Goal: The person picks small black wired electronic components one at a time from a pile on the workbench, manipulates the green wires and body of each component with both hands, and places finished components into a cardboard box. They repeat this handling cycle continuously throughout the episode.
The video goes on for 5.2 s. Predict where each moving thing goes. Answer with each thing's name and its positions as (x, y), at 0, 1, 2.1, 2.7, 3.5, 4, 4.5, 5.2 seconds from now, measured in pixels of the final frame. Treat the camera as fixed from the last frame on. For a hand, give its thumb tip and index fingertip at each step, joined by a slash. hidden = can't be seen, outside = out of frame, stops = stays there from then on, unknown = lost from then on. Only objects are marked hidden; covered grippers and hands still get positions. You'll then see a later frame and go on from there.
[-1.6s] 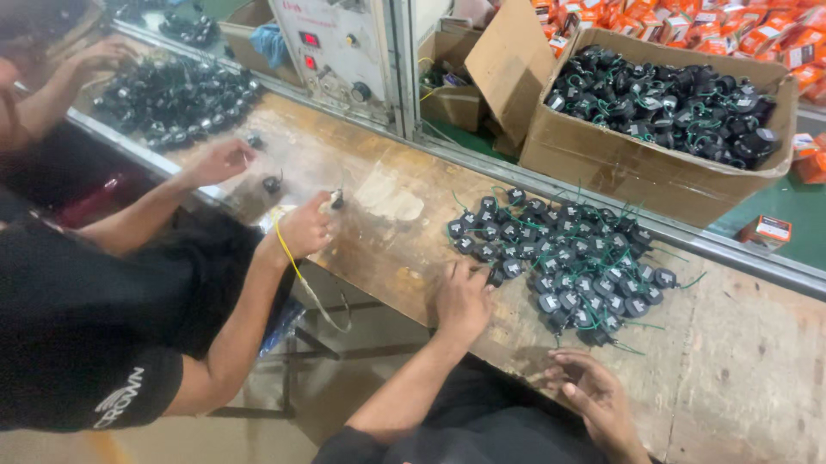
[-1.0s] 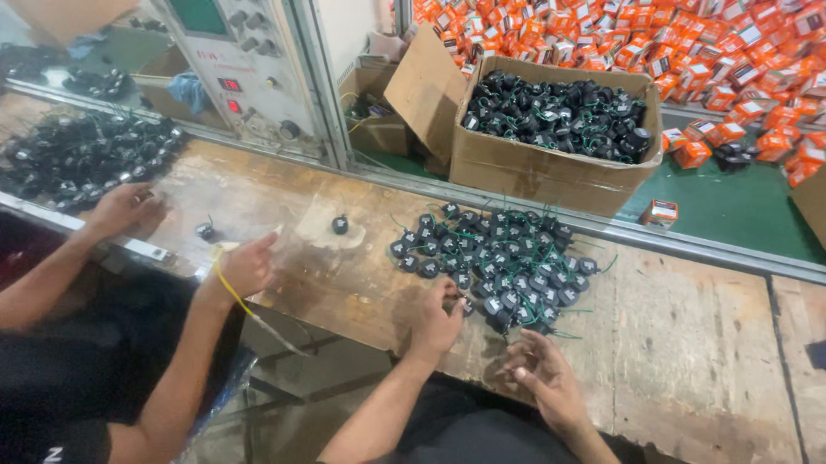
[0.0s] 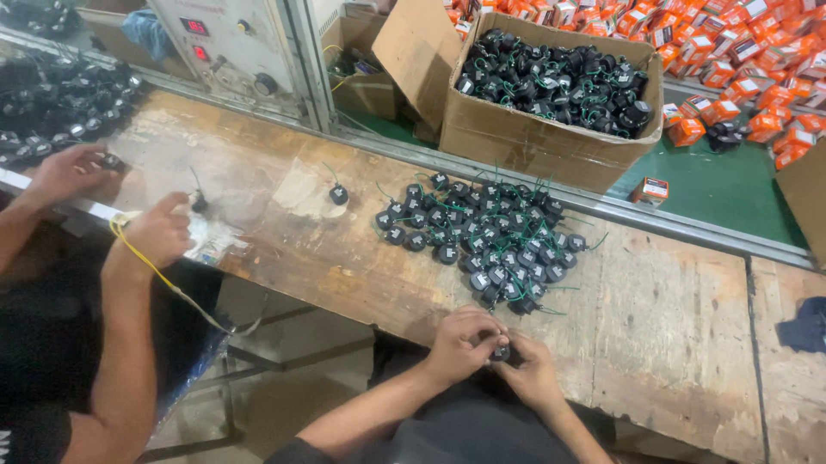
black component with green wire: (338, 195) (392, 193) (388, 187) (388, 187) (411, 197) hidden hidden hidden
black component with green wire: hidden hidden (510, 327) (491, 339) (506, 351) (503, 347) (505, 347) (516, 340)
black component with green wire: hidden hidden hidden hidden hidden (395, 251) (396, 249) (508, 344)
left hand: (504, 340)/(499, 332) (411, 187)/(401, 185) (507, 306)/(511, 296) (507, 337)/(500, 331) (411, 206)/(423, 174) (406, 260)/(368, 219) (408, 249)/(403, 226) (500, 331)/(512, 325)
right hand: (490, 361)/(493, 333) (486, 352)/(490, 328) (505, 349)/(523, 308) (492, 354)/(498, 321) (490, 350)/(484, 344) (487, 346)/(482, 340) (491, 347)/(486, 340) (489, 352)/(496, 326)

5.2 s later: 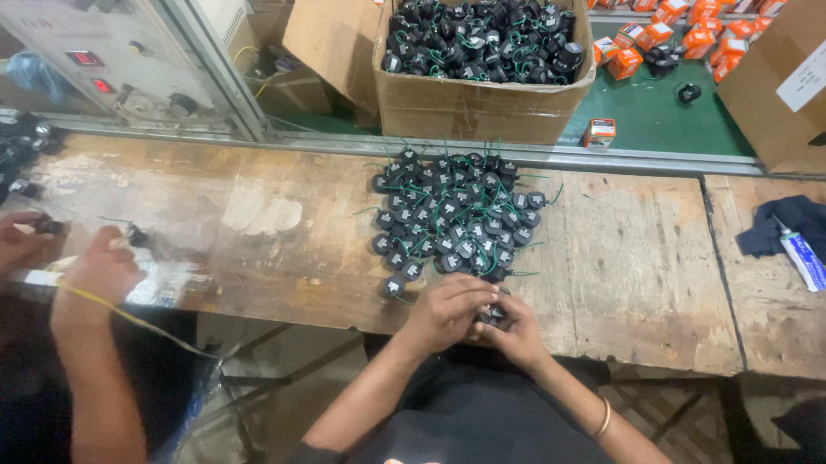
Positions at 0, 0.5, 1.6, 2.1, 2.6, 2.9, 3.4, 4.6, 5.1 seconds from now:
black component with green wire: (499, 307) (506, 300) (496, 62) hidden hidden hidden hidden hidden hidden
black component with green wire: (492, 313) (481, 324) (481, 70) hidden hidden hidden hidden hidden hidden
black component with green wire: (394, 286) (394, 286) (398, 296) (416, 306) (438, 319) (474, 313) (472, 317) (480, 327) (481, 335)
black component with green wire: hidden hidden hidden hidden hidden hidden hidden (470, 310) (461, 335)
left hand: (479, 304)/(488, 296) (474, 313)/(483, 305) (408, 300)/(407, 289) (399, 291)/(401, 278) (439, 308)/(434, 302) (467, 303)/(473, 297) (400, 279)/(396, 267) (466, 309)/(470, 301) (466, 327)/(450, 315)
right hand: (477, 324)/(479, 298) (469, 339)/(479, 311) (488, 76)/(480, 27) (470, 6)/outside (480, 316)/(465, 268) (467, 326)/(463, 306) (457, 332)/(457, 307) (461, 336)/(461, 303) (458, 345)/(457, 322)

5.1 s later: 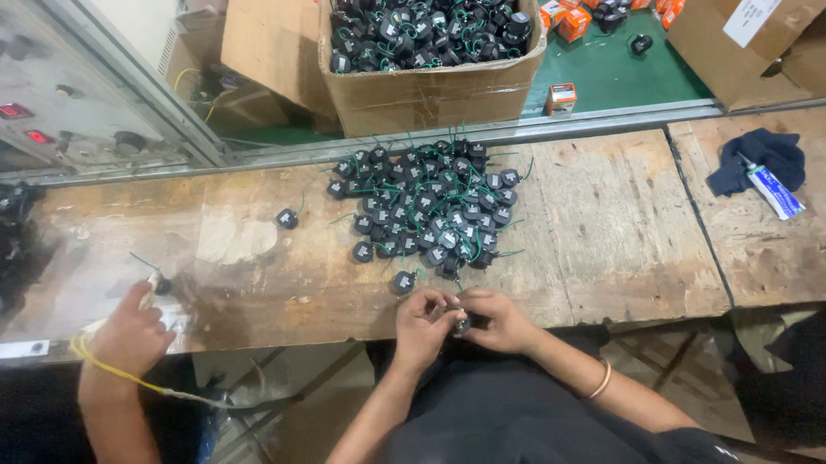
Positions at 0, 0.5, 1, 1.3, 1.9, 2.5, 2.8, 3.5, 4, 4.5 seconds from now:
black component with green wire: (479, 320) (477, 57) (466, 54) hidden hidden hidden hidden hidden hidden hidden
black component with green wire: (460, 324) (463, 84) hidden hidden hidden hidden hidden hidden hidden hidden
black component with green wire: (404, 281) (404, 282) (393, 295) (382, 295) (465, 320) (468, 318) (468, 316) (476, 300) (473, 308) hidden
black component with green wire: hidden hidden hidden hidden hidden (361, 254) (362, 257) (412, 285) (453, 308) (470, 308)
left hand: (463, 315)/(445, 306) (398, 286)/(393, 263) (403, 296)/(402, 278) (386, 292)/(386, 280) (457, 303)/(466, 297) (397, 293)/(385, 286) (362, 262)/(348, 250) (387, 270)/(382, 263) (448, 295)/(451, 291) (461, 310)/(460, 293)
right hand: (459, 334)/(454, 311) (458, 81)/(480, 27) (461, 67)/(452, 18) (453, 25)/outside (456, 338)/(445, 306) (456, 335)/(450, 312) (465, 329)/(448, 302) (463, 320)/(460, 280) (457, 328)/(454, 290) (463, 326)/(458, 303)

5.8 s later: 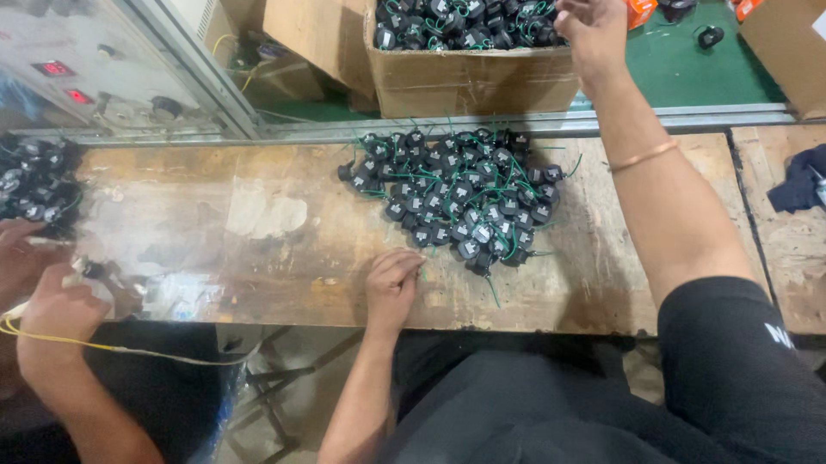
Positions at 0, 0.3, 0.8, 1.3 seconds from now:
black component with green wire: hidden (453, 303) (500, 306) (504, 315)
left hand: (414, 270)/(421, 261) (448, 293)/(451, 288) (491, 317)/(490, 305) (418, 264)/(422, 251)

